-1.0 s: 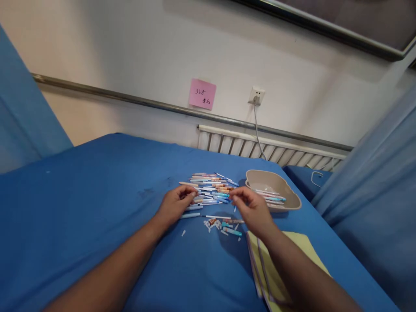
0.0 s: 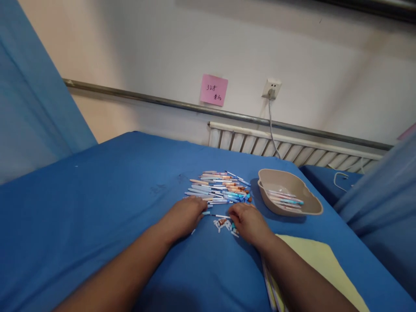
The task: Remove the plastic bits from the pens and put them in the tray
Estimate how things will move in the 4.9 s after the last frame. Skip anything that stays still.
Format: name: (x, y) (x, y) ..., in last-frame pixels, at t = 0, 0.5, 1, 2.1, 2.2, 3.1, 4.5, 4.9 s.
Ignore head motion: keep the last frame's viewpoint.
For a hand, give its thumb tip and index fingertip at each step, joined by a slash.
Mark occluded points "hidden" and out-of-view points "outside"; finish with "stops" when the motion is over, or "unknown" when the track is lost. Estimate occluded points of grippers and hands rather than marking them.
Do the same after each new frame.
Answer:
light blue lower pen barrel: (205, 213) (209, 199) (203, 198) (200, 198) (201, 201) (211, 208) hidden (216, 214)
white pen refill: (222, 217) (226, 220) (226, 216) (230, 203) (230, 202) (229, 206) (233, 204) (235, 206)
left hand: (205, 215)/(206, 215) (210, 201)/(211, 198) (206, 191)/(205, 189) (203, 194)/(204, 190) (205, 196)/(205, 191) (218, 210)/(218, 209) unknown
right hand: (233, 215)/(229, 216) (237, 218)/(233, 217) (238, 220)/(233, 219) (237, 211)/(235, 211) (238, 204)/(236, 206) (240, 202)/(239, 207) (243, 195)/(244, 202) (232, 206)/(232, 210)

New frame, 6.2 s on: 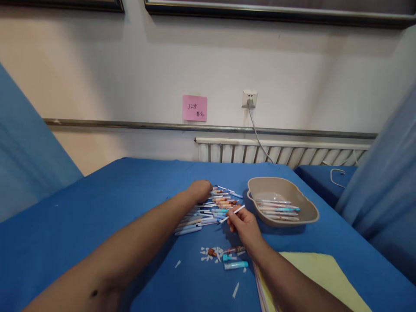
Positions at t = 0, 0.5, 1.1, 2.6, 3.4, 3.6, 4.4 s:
light blue lower pen barrel: hidden hidden (187, 227) (192, 235) (198, 236) (198, 232) (205, 243)
white pen refill: (233, 213) (233, 214) (232, 218) (227, 226) (223, 233) (231, 223) (226, 228)
left hand: (209, 195)/(209, 195) (213, 193)/(211, 191) (203, 226)/(199, 233) (207, 242)/(206, 243) (208, 238)/(209, 240) (200, 227)/(209, 239) (209, 243)/(210, 253)
right hand: (228, 210)/(229, 216) (227, 211)/(227, 217) (229, 216)/(227, 219) (224, 224)/(225, 228) (214, 239)/(213, 242) (222, 227)/(221, 230) (217, 233)/(217, 236)

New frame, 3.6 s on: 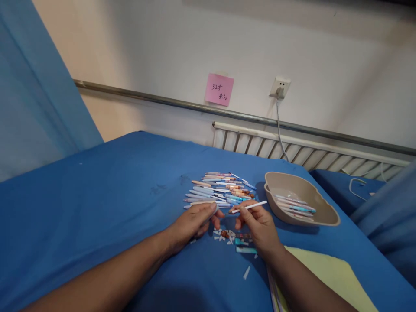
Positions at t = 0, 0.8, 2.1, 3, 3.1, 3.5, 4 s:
light blue lower pen barrel: (214, 209) (221, 221) (207, 222) (207, 221) (207, 221) (217, 212) (218, 219)
white pen refill: (250, 206) (244, 210) (219, 202) (217, 202) (217, 202) (225, 206) (229, 216)
teal upper pen barrel: (246, 250) (246, 250) (246, 250) (241, 251) (237, 239) (242, 208) (247, 212)
left hand: (218, 204)/(223, 218) (225, 220)/(224, 231) (218, 207)/(222, 214) (216, 205)/(220, 212) (216, 205)/(220, 212) (222, 215)/(220, 218) (226, 224)/(222, 226)
right hand: (241, 208)/(237, 211) (236, 213)/(233, 216) (245, 240)/(253, 239) (248, 255)/(250, 255) (245, 249)/(246, 250) (245, 213)/(245, 213) (244, 213)/(244, 213)

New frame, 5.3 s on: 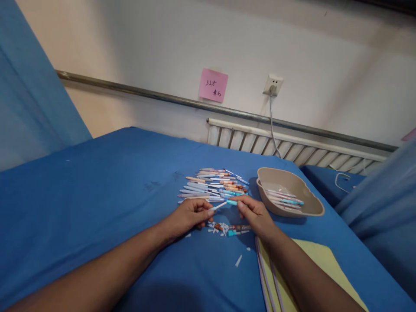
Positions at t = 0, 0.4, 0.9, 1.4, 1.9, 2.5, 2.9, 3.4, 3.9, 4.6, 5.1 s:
light blue lower pen barrel: (212, 210) (212, 212) (212, 214) (212, 214) (210, 212) (206, 216) (207, 219) (206, 219) (205, 219) (208, 209) (212, 213)
white pen refill: (220, 205) (220, 209) (221, 210) (221, 211) (219, 210) (218, 214) (216, 218) (215, 218) (216, 218) (217, 206) (222, 210)
teal upper pen barrel: (235, 203) (234, 205) (235, 205) (236, 208) (236, 208) (234, 211) (229, 215) (228, 217) (229, 217) (245, 197) (240, 201)
left hand: (217, 212)/(213, 215) (219, 216)/(214, 218) (218, 216)/(215, 220) (219, 217)/(216, 221) (218, 214)/(213, 218) (217, 219)/(216, 222) (219, 221)/(219, 222) (219, 222)/(218, 224) (217, 221)/(217, 226) (214, 211)/(212, 213) (218, 215)/(215, 218)
right hand: (237, 203)/(231, 204) (238, 203)/(233, 206) (239, 203)/(234, 206) (237, 204)/(234, 209) (234, 209)/(230, 208) (231, 214)/(228, 211) (228, 219)/(225, 218) (227, 221)/(224, 221) (227, 221)/(223, 219) (245, 194)/(239, 200) (240, 198)/(241, 203)

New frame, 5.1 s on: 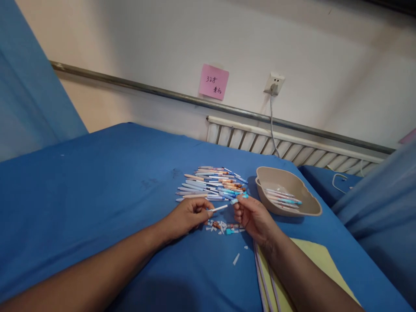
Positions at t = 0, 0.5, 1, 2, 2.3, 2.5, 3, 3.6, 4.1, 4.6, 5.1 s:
light blue lower pen barrel: (210, 211) (205, 218) (205, 214) (204, 208) (211, 210) (213, 211) (213, 213) (206, 219) (203, 212) (203, 210) (205, 196)
teal upper pen barrel: (239, 199) (228, 211) (229, 213) (231, 208) (230, 208) (230, 208) (224, 205) (225, 220) (226, 216) (223, 209) (216, 187)
left hand: (216, 213)/(213, 216) (218, 222)/(218, 218) (216, 216)/(217, 205) (214, 214)/(210, 209) (215, 214)/(211, 212) (216, 214)/(213, 214) (219, 215)/(216, 216) (220, 223)/(219, 215) (214, 212)/(211, 217) (214, 211)/(212, 214) (208, 197)/(208, 199)
right hand: (238, 197)/(240, 202) (221, 216)/(225, 215) (220, 217)/(221, 216) (224, 212)/(226, 209) (222, 214)/(226, 210) (222, 212)/(227, 211) (227, 209)/(230, 210) (222, 225)/(217, 222) (224, 218)/(221, 218) (231, 211)/(233, 213) (230, 241)/(228, 234)

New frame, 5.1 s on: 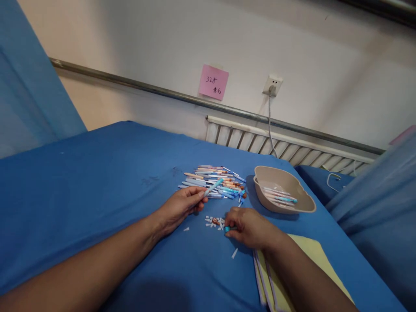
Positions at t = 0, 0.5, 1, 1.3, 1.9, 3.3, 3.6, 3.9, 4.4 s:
light blue lower pen barrel: (205, 193) (211, 206) (212, 209) stops
teal upper pen barrel: (216, 185) (222, 198) (224, 203) (223, 203) (223, 204) (225, 210) (225, 204) stops
teal pen cap with clip: (228, 229) (237, 196) (238, 194) (238, 194) (237, 195) (236, 206) (238, 198) (235, 197) (235, 201)
left hand: (208, 194)/(208, 196) (215, 210)/(214, 208) (216, 212)/(215, 211) (216, 211)/(214, 211) (216, 213)/(214, 213) (217, 215)/(216, 218) (217, 211)/(214, 213) stops
right hand: (228, 236)/(227, 230) (242, 193)/(242, 192) (242, 193)/(242, 190) (242, 194)/(241, 190) (241, 194)/(240, 191) (236, 197)/(236, 215) (248, 192)/(235, 195) (239, 196)/(237, 194) (237, 197)/(239, 205)

